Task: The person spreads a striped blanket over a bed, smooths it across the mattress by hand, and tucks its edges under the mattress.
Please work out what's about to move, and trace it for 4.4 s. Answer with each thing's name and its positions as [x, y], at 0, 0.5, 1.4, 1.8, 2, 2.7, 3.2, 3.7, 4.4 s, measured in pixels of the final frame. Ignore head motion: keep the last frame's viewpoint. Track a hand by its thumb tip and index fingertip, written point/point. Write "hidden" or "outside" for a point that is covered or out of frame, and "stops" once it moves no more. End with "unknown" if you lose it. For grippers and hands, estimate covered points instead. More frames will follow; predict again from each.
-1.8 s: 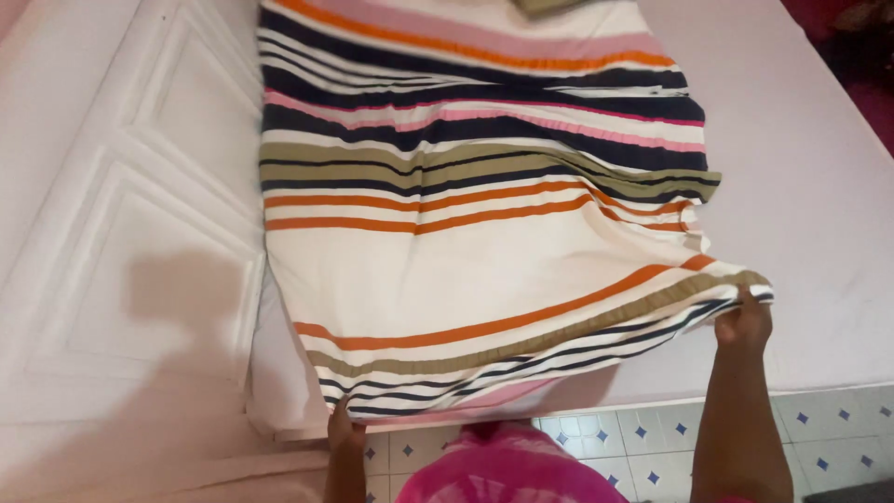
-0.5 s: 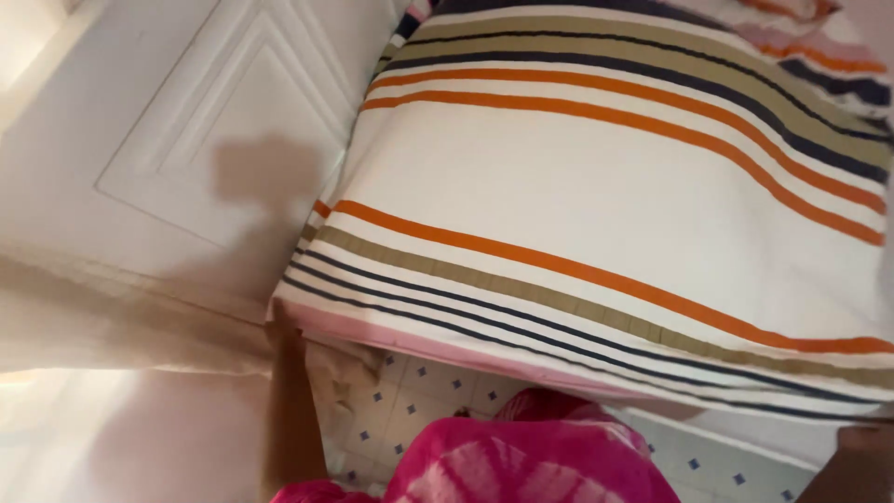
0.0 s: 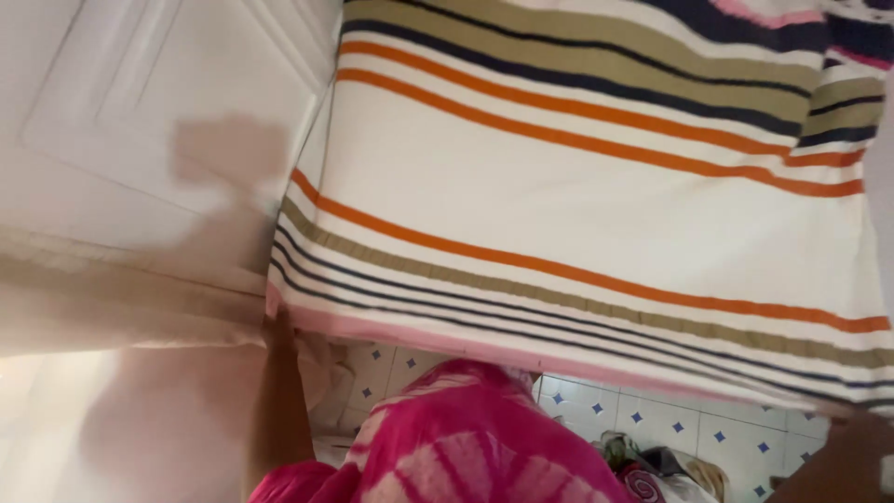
striped blanket: [601, 91] [599, 91] [595, 70] [595, 70] [595, 70] [574, 60] [551, 65] [626, 71] [541, 46]
left hand: [278, 295]/[260, 304] [344, 303]/[311, 304] [481, 255]/[454, 224] [417, 275]/[384, 257] [411, 278]/[379, 260] [340, 265]/[312, 274] [313, 293]/[282, 306] [357, 274]/[319, 276] [892, 304]/outside
right hand: [794, 355]/[795, 356] [720, 345]/[729, 347] [617, 261]/[616, 245] [541, 236]/[536, 222] [511, 237]/[505, 223] [587, 304]/[584, 309] [631, 313]/[626, 333] [586, 315]/[590, 303] outside

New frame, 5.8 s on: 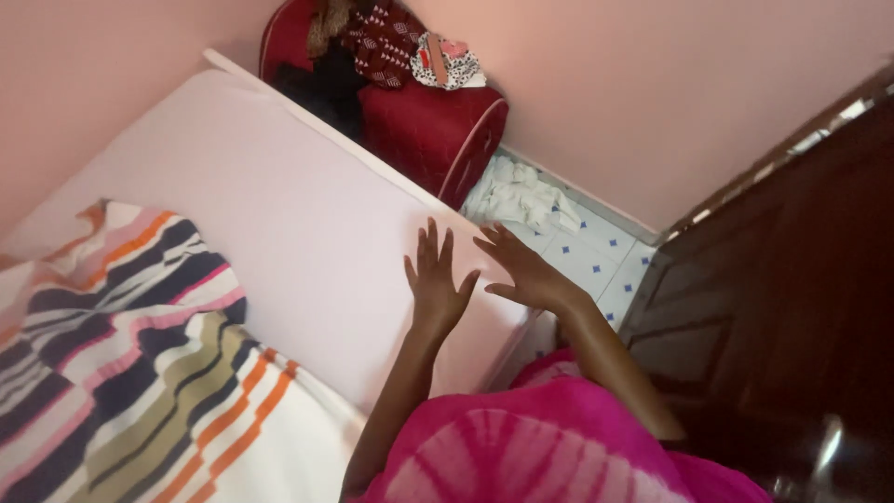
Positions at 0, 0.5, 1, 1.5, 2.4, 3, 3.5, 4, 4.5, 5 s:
striped blanket: [140, 370] [140, 370] [140, 370] [140, 370] [140, 370] [140, 370] [79, 395] [100, 341] [119, 345] [164, 404]
left hand: [476, 274]/[446, 230] [493, 143]/[452, 123] [457, 94]/[416, 93] [402, 86]/[373, 104] [227, 170]/[202, 195] [214, 265]/[226, 280] [228, 340]/[220, 350] [296, 278]/[304, 292] [297, 260]/[314, 268] [193, 199]/[178, 218]
right hand: [487, 289]/[478, 237] [541, 88]/[527, 60] [472, 59]/[445, 45] [400, 49]/[374, 55] [212, 108]/[187, 116] [143, 190]/[147, 200] [94, 180]/[95, 190] [118, 138]/[115, 144] [123, 141]/[110, 143] [175, 230]/[180, 247]

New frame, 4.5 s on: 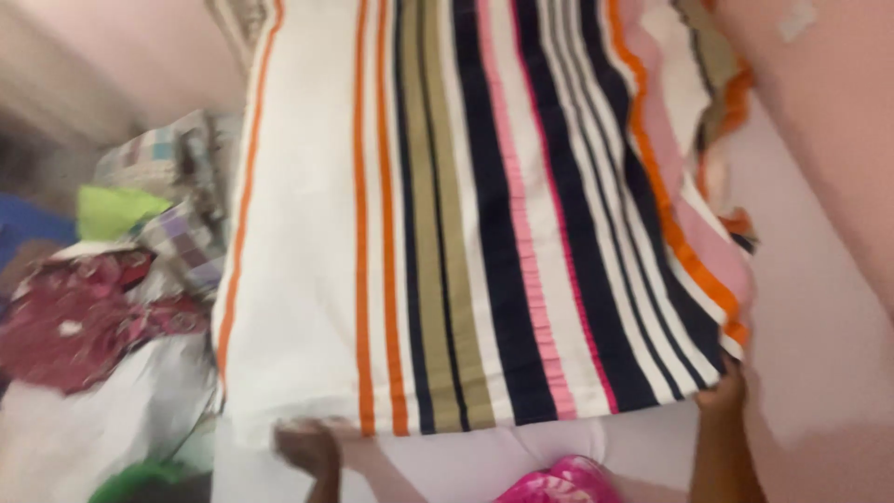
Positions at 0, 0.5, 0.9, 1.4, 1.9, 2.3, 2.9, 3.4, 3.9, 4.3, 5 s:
striped blanket: [475, 196] [410, 195] [416, 167] [482, 111] [537, 72] [551, 68] [569, 61] [573, 69] [558, 83] [507, 114] [526, 153]
left hand: [320, 412]/[297, 420] [539, 371]/[528, 335] [574, 359]/[572, 344] [663, 316]/[663, 318] [610, 284]/[621, 261] [645, 273]/[654, 241] [724, 235]/[740, 237] [710, 238]/[725, 246] [713, 247]/[724, 251] [688, 278]/[698, 277] [371, 319]/[387, 311]
right hand: [774, 357]/[790, 338] [514, 321]/[485, 311] [535, 298]/[527, 297] [801, 291]/[795, 299] [841, 254]/[831, 262] [859, 193]/[854, 211] outside outside outside [832, 266]/[851, 265] [625, 274]/[628, 282]

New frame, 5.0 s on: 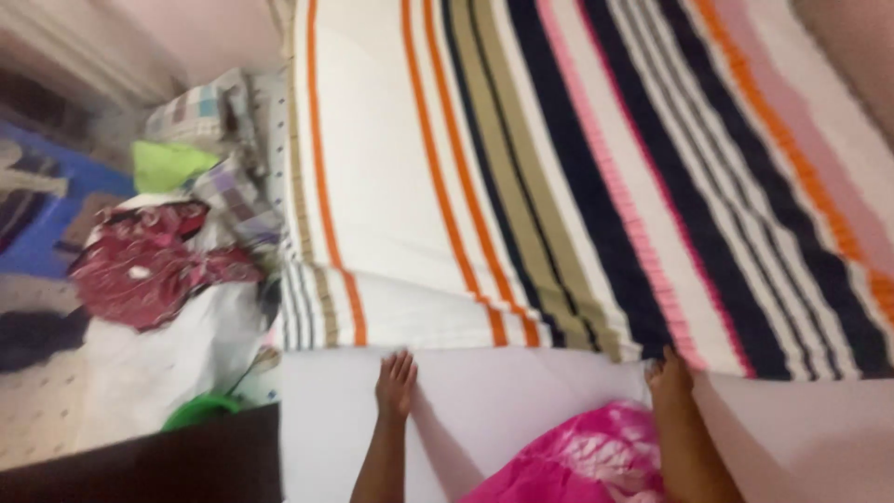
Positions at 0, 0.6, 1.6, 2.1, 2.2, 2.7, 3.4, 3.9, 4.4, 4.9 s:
striped blanket: [573, 168] [571, 195] [572, 198] [571, 189] [561, 190] [553, 188] [606, 127] stops
left hand: [378, 353]/[396, 341] [258, 334]/[274, 317] [298, 365]/[307, 365] [266, 360]/[277, 364] [256, 375]/[265, 379] [267, 384]/[277, 381] [365, 425]/[336, 396] [231, 442]/[180, 399] [111, 391]/[70, 341] [139, 291]/[105, 235]
right hand: [677, 333]/[678, 338] [606, 359]/[609, 359] [593, 359]/[599, 365] [593, 356]/[603, 351] [582, 358]/[590, 354] [575, 365]/[576, 363] [510, 396]/[520, 379] [285, 392]/[284, 372] [184, 349]/[191, 325] [166, 294]/[180, 270]

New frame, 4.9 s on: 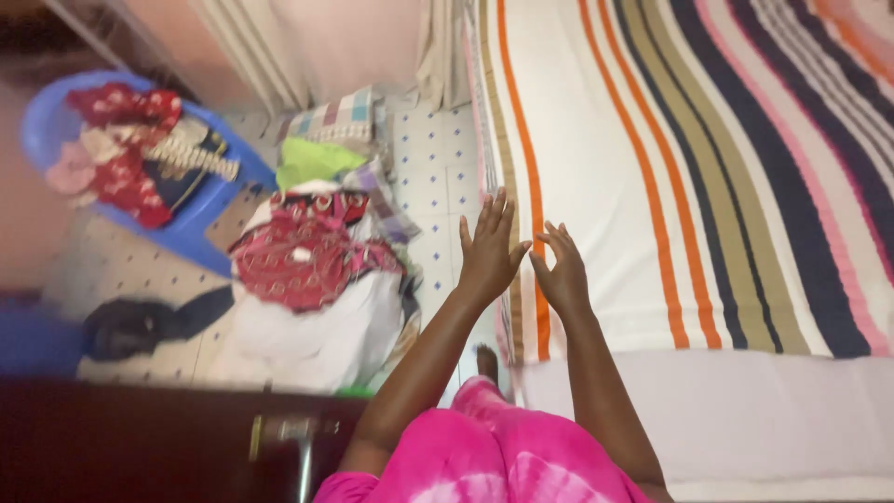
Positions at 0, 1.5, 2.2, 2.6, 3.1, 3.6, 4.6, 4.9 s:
left hand: [529, 244]/[510, 200] outside outside outside outside outside outside outside
right hand: [530, 252]/[537, 234] outside outside outside outside outside outside outside

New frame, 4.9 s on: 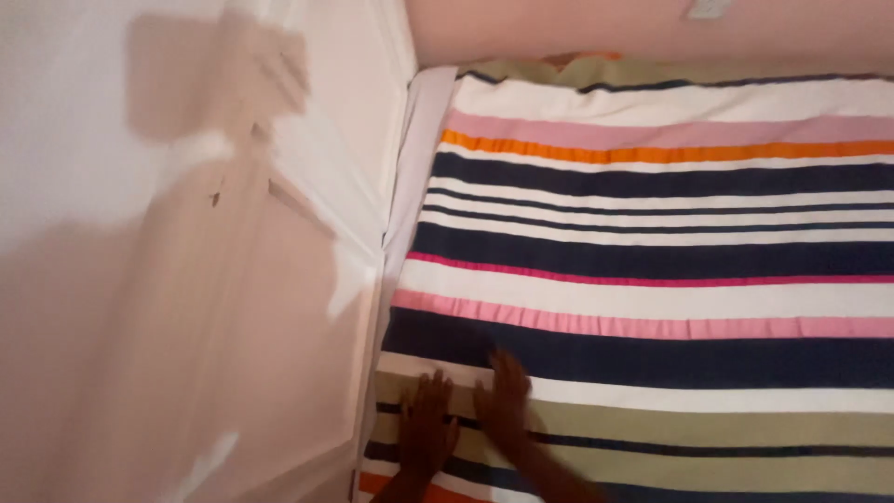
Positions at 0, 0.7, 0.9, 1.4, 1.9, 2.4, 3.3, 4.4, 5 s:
striped blanket: [664, 328] [664, 328] [664, 328] [664, 328] [664, 328] [579, 249] [569, 237] [591, 251] [577, 246]
left hand: [456, 421]/[447, 378] [432, 406]/[426, 371] [419, 325]/[415, 299] [415, 212]/[411, 191] [409, 211]/[409, 186] [409, 214]/[412, 187] [411, 210]/[412, 193] [420, 197]/[419, 186] [407, 200]/[405, 176]
right hand: [478, 385]/[494, 356] [430, 258]/[446, 226] [429, 266]/[447, 233] [435, 266]/[450, 233] [431, 126]/[453, 104] [419, 97]/[417, 90] [403, 89]/[401, 87] [438, 201]/[443, 179] [435, 201]/[442, 182]

